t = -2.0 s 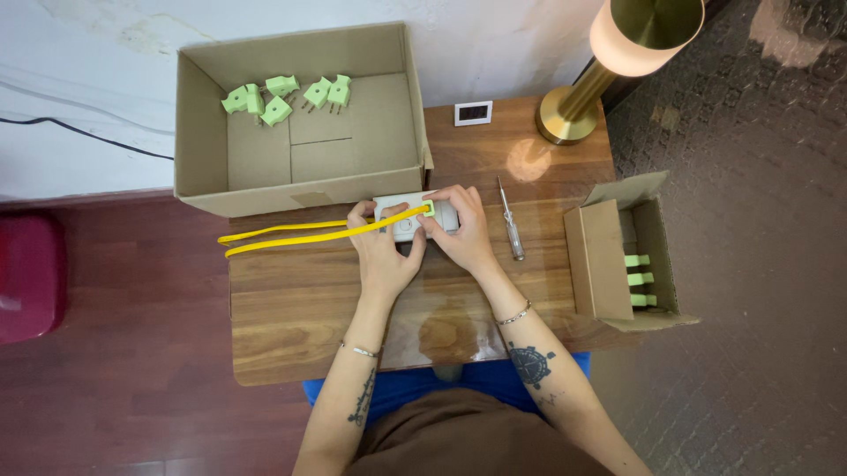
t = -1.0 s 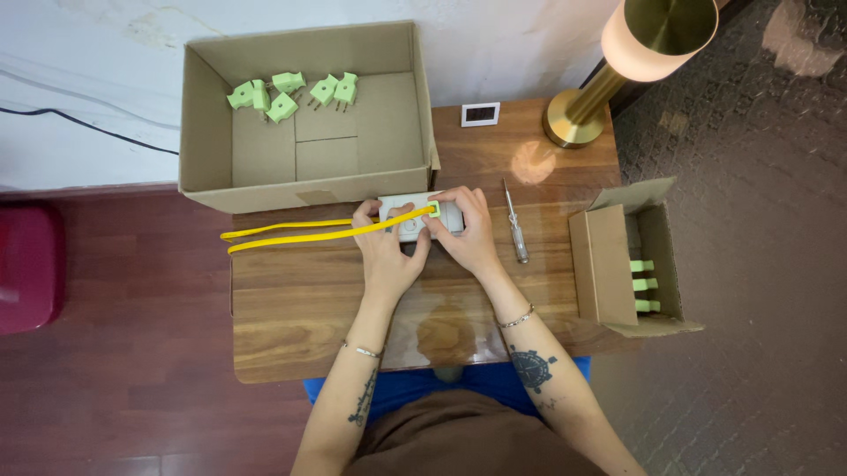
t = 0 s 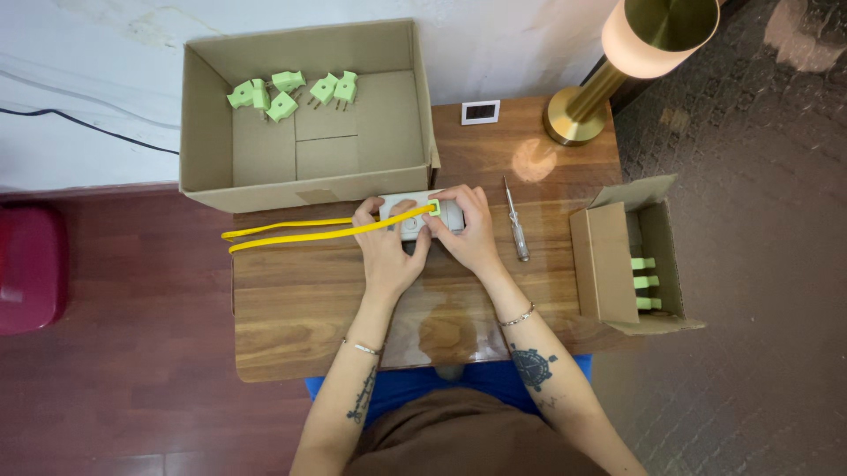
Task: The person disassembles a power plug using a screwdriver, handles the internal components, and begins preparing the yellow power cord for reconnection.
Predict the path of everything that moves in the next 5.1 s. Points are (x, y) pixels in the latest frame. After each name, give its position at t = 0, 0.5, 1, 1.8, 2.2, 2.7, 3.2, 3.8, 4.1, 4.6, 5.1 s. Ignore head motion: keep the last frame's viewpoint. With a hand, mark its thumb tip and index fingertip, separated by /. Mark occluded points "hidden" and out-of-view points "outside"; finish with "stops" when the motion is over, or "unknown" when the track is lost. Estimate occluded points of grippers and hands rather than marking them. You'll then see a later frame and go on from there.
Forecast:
green plug body: (434, 208) (435, 208) (433, 208) (433, 208) (433, 211) (433, 211) (432, 212) (436, 214) (435, 210) (437, 212) (455, 226)
left hand: (428, 230)/(413, 204) (411, 218)/(382, 193) (412, 218)/(384, 215) (416, 218)/(401, 201) (428, 230)/(408, 200) (428, 233)/(410, 201) (429, 233)/(410, 200) (429, 231)/(409, 201) (429, 233)/(411, 200) (428, 234)/(411, 202) (426, 238)/(414, 213)
right hand: (424, 216)/(433, 200) (423, 216)/(432, 201) (424, 217)/(432, 201) (424, 217)/(432, 201) (421, 224)/(428, 195) (422, 223)/(427, 199) (422, 224)/(425, 203) (424, 225)/(427, 202) (425, 225)/(427, 201) (431, 222)/(431, 202) (445, 237)/(447, 211)

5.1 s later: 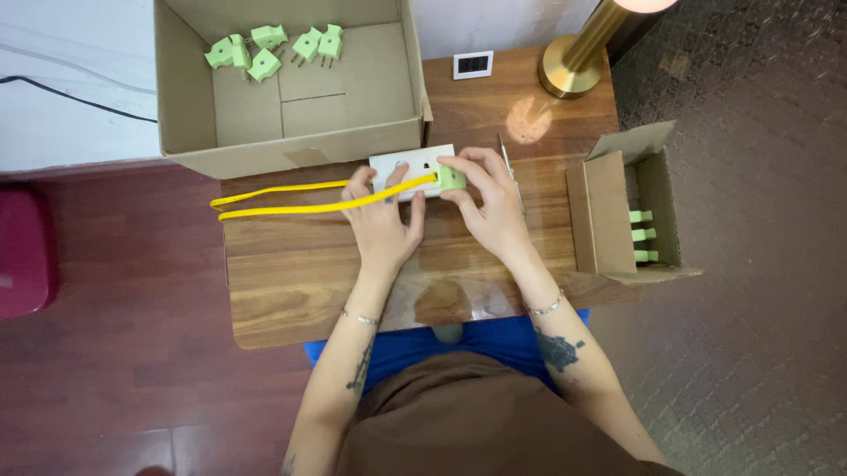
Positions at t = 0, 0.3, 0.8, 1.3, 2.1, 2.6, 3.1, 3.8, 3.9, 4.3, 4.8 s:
green plug body: (450, 177) (463, 216) (467, 232) (467, 228) (466, 228) (466, 227) (466, 226) (458, 229) stops
green plug cover: (453, 177) (466, 215) (469, 231) (467, 226) stops
clear-handled screwdriver: (511, 172) (511, 172) (511, 172) (511, 172) (514, 195) (489, 205) (487, 204) (466, 216) (469, 219) (484, 209) (478, 217)
yellow power cord: (296, 210) (298, 225) stops
left hand: (421, 194)/(407, 168) (454, 256)/(449, 251) (464, 242)/(463, 223) stops
right hand: (440, 189)/(442, 161) (455, 228)/(465, 202) (473, 243)/(470, 222) (510, 195)/(525, 191) (501, 197)/(515, 192) (477, 208)/(492, 204) (477, 205)/(492, 202) (459, 223)/(460, 217) (462, 224)/(460, 221) (486, 214)/(468, 195) (475, 222)/(469, 217)

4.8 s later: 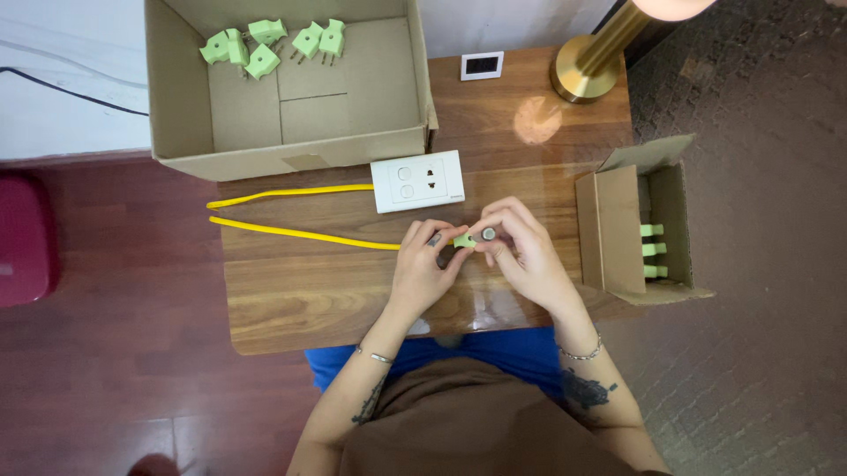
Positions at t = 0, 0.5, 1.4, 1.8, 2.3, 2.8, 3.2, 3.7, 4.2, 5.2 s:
right hand: (480, 237)/(475, 231) (463, 253)/(474, 235) (482, 236)/(465, 221) (465, 251)/(475, 225) (494, 230)/(466, 217) (469, 247)/(473, 232) (469, 247)/(470, 211) (494, 227)/(470, 217) (478, 238)/(479, 225) (494, 228)/(472, 223)

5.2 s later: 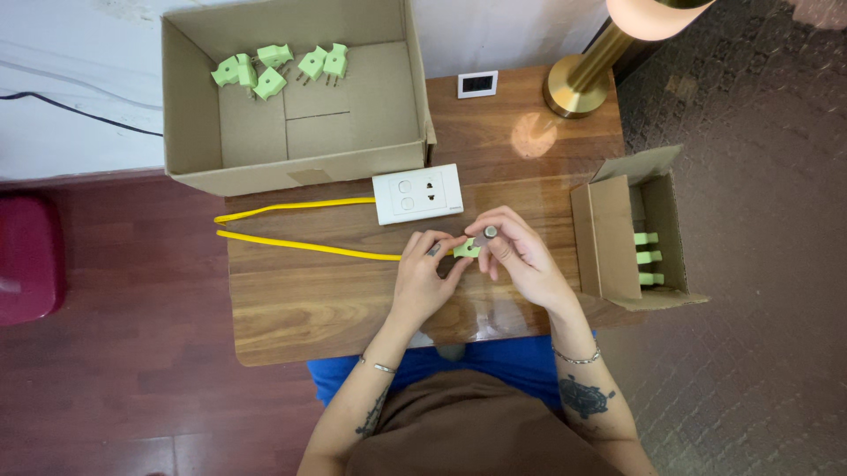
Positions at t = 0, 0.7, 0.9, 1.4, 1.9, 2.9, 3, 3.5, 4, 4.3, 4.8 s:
clear-handled screwdriver: (484, 235) (487, 238) (486, 234) (482, 244) (485, 244) (482, 235) (483, 233) (527, 209) (518, 201) stops
left hand: (469, 260)/(464, 242) (469, 259)/(465, 242) (469, 260)/(465, 242) (469, 261)/(465, 242) (466, 261)/(464, 243) (468, 261)/(465, 242) (468, 260)/(464, 242) (468, 262)/(463, 241) (466, 263)/(463, 241) (466, 263)/(463, 241) (466, 278)/(463, 255)
right hand: (492, 236)/(470, 231) (486, 242)/(473, 232) (493, 236)/(472, 212) (470, 253)/(476, 237) (464, 262)/(470, 234) (475, 243)/(472, 228) (475, 242)/(472, 227) (523, 211)/(528, 206) (523, 221)/(524, 213) (505, 235)/(499, 226) (498, 239)/(493, 232)

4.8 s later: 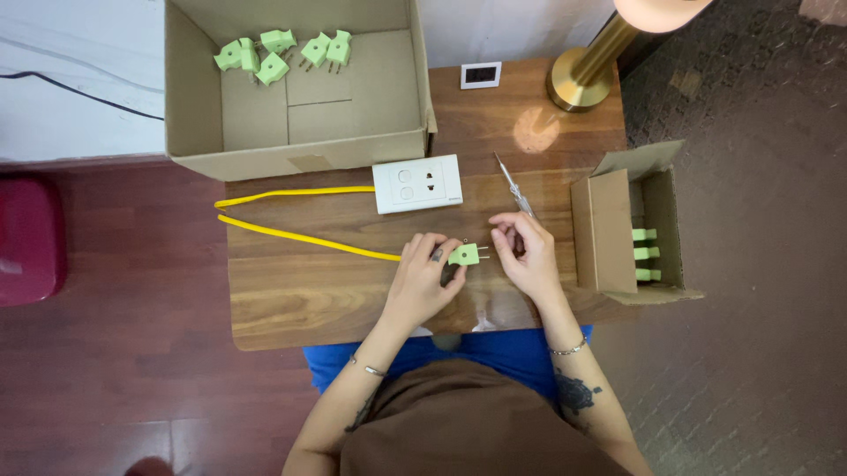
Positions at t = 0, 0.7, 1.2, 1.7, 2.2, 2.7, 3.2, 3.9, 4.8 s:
green plug cover: (464, 254) (465, 248) (464, 248) (464, 249) (480, 221) (475, 223) (480, 220) (486, 215) (486, 215)
left hand: (462, 269)/(461, 246) (445, 264)/(447, 239) (437, 258)/(440, 253) stops
right hand: (496, 231)/(491, 223) (469, 258)/(470, 238) (466, 259)/(468, 234) (466, 259)/(468, 235) (484, 231)/(488, 210) (489, 228)/(476, 215) (488, 227)/(481, 217) (497, 229)/(486, 225) (487, 246)/(485, 245)

